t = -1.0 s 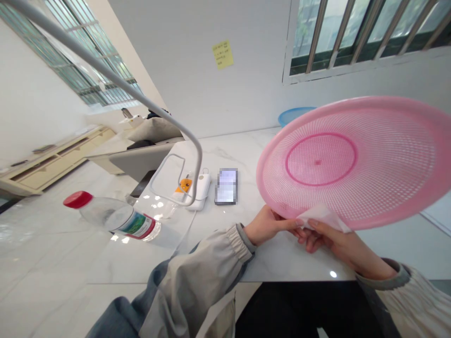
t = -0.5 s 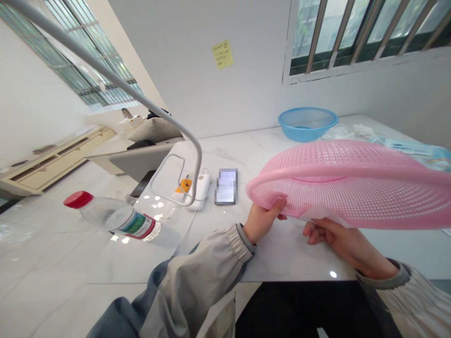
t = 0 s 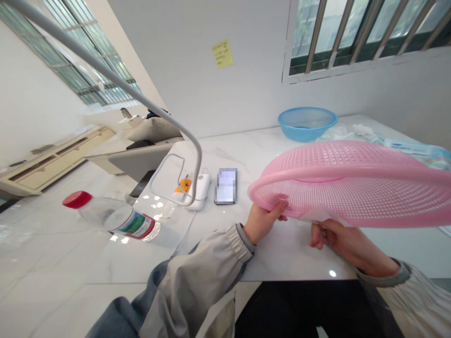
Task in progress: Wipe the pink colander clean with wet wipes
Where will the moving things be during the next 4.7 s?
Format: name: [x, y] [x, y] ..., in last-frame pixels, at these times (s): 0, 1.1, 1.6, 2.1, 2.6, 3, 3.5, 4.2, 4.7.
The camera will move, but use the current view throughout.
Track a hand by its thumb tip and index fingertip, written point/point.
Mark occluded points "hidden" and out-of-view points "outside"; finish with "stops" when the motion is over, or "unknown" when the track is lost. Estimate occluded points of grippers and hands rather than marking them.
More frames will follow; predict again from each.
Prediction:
pink plastic colander: [342, 183] [333, 177] [333, 178] [333, 177] [324, 170] [323, 170] [321, 171] [323, 171] [325, 170]
left hand: [290, 201]/[286, 204] [290, 202]/[284, 210] [288, 202]/[282, 209] [288, 201]/[281, 206] [295, 212]/[287, 182] [299, 220]/[290, 184] [292, 212]/[285, 186] [290, 209]/[282, 186] [289, 208]/[283, 186]

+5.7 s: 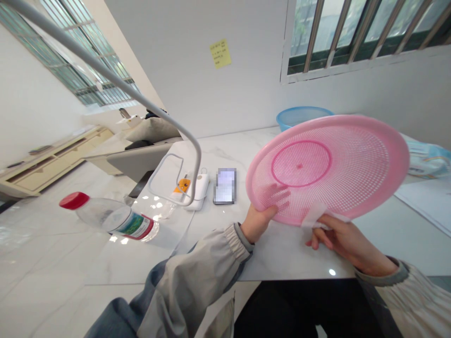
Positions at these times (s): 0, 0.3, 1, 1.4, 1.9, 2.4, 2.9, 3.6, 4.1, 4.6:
pink plastic colander: [321, 169] [320, 168] [320, 169] [320, 168] [318, 165] [316, 167] [315, 167] [312, 166] stops
white wet wipe: [317, 215] [317, 214] [317, 215] [317, 215] [309, 215] [314, 214] [318, 214] [316, 214] [315, 219] [315, 224]
right hand: [311, 212]/[317, 233] [311, 211]/[317, 233] [310, 212]/[317, 235] [311, 211]/[318, 236] [300, 214]/[302, 234] [307, 212]/[319, 234] [309, 213]/[324, 238] [308, 214]/[322, 239] [306, 218]/[320, 243] [305, 228]/[306, 230]

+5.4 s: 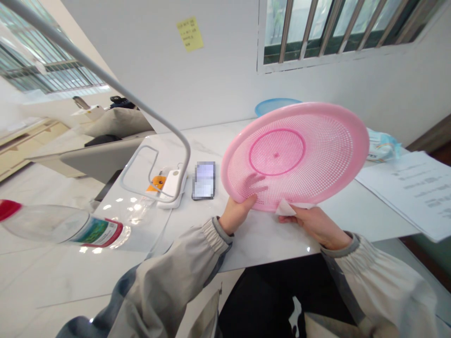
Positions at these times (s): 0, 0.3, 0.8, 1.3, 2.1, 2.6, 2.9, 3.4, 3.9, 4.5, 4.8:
left hand: [260, 194]/[255, 175] [259, 194]/[254, 175] [259, 194]/[255, 177] [258, 193]/[254, 177] [258, 193]/[255, 179] [259, 192]/[257, 180] [259, 192]/[258, 180] [259, 192]/[258, 179] [254, 185]/[255, 178] [246, 179]/[251, 177] [246, 180]/[250, 176]
right hand: [283, 203]/[277, 204] [280, 204]/[277, 209] [280, 201]/[289, 221] [279, 201]/[298, 221] [279, 202]/[296, 223] [279, 202]/[296, 222] [279, 201]/[296, 223] [280, 198]/[295, 222] [288, 193]/[297, 221] [284, 199]/[291, 224] [284, 200]/[290, 223]

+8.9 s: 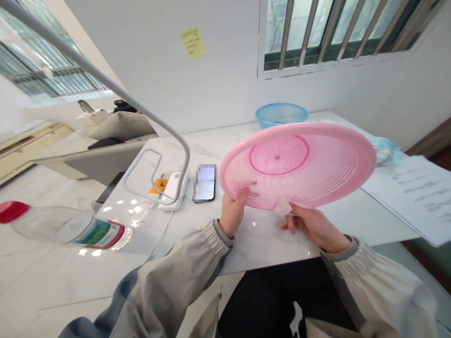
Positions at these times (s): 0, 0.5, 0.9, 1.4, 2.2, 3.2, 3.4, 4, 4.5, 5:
pink plastic colander: [292, 165] [292, 165] [292, 164] [292, 164] [291, 164] [287, 161] stops

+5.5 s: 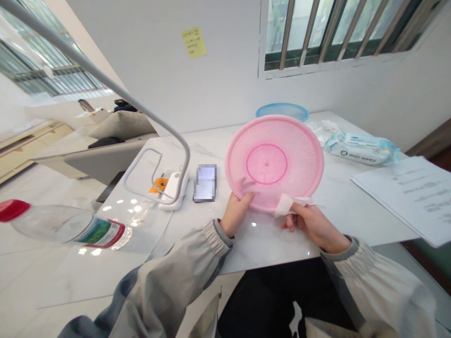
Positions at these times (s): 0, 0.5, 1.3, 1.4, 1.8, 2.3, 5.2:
pink plastic colander: [273, 164] [273, 166] [266, 161] [265, 160] [267, 161] [266, 163] [290, 165]
white wet wipe: [288, 204] [288, 204] [285, 202] [289, 199] [310, 187] [331, 179] [321, 204]
left hand: [255, 192]/[252, 180] [255, 191]/[253, 181] [249, 188]/[244, 176] [249, 188]/[244, 176] [252, 188]/[246, 177] [251, 187]/[243, 175] [264, 196]/[261, 184]
right hand: [284, 201]/[286, 219] [283, 201]/[284, 218] [286, 198]/[285, 213] [290, 194]/[289, 207] [309, 184]/[311, 193] [324, 181]/[323, 190] [304, 190]/[307, 178]

